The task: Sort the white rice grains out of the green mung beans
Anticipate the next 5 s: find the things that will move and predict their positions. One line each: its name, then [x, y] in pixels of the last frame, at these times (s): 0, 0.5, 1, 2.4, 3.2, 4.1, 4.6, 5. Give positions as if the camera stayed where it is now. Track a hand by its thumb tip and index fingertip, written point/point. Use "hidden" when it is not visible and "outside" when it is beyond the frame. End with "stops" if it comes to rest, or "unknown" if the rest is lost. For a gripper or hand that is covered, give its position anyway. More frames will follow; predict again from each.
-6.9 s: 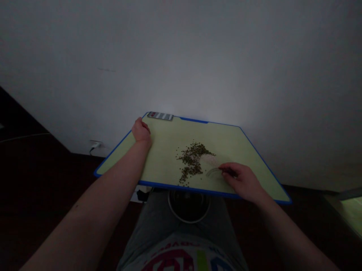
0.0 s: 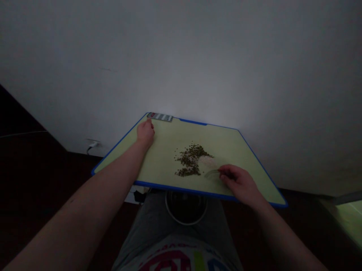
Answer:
clear plastic scraper: [214, 175] [210, 169] [207, 170] [208, 173] [206, 173] [201, 184] [198, 177] [197, 181]
left hand: [149, 118]/[152, 127] [163, 126]/[163, 126] [170, 132]/[164, 137] stops
right hand: [221, 175]/[217, 172] [219, 170]/[214, 164] [216, 170]/[209, 164] [218, 174]/[211, 168] [214, 174]/[207, 167] [211, 182]/[202, 176] [208, 177]/[200, 171] [206, 180]/[198, 174]

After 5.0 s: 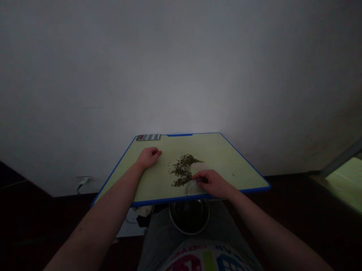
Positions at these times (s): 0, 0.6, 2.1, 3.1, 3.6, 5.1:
clear plastic scraper: [192, 187] [193, 186] [180, 187] [200, 178] [190, 183] [181, 189]
right hand: [200, 184]/[192, 180] [200, 183]/[193, 180] [187, 182]/[179, 180] [207, 176]/[201, 173] [198, 179]/[190, 176] [188, 185]/[180, 182]

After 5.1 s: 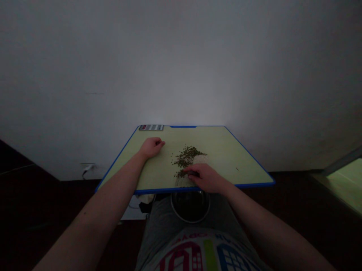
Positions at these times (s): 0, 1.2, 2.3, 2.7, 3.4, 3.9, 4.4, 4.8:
clear plastic scraper: [184, 180] [192, 175] [191, 171] [190, 174] [190, 177] [194, 172] [191, 171] [189, 169]
right hand: [191, 177]/[183, 173] [199, 173]/[192, 170] [198, 169]/[191, 165] [196, 170]/[188, 166] [196, 174]/[188, 171] [201, 171]/[194, 167] [198, 169]/[191, 165] [195, 167]/[188, 164]

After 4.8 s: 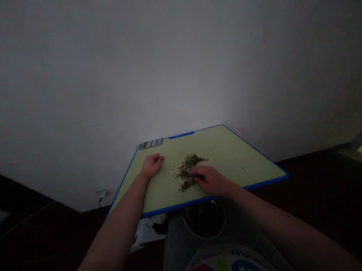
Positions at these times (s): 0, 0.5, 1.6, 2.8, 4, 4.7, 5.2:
clear plastic scraper: [191, 181] [188, 186] [182, 192] [200, 187] [210, 172] stops
right hand: [197, 178]/[189, 176] [194, 182]/[186, 181] [188, 186]/[180, 187] [206, 181]/[200, 181] [217, 170]/[210, 168] [217, 169]/[210, 166] [218, 168]/[212, 164]

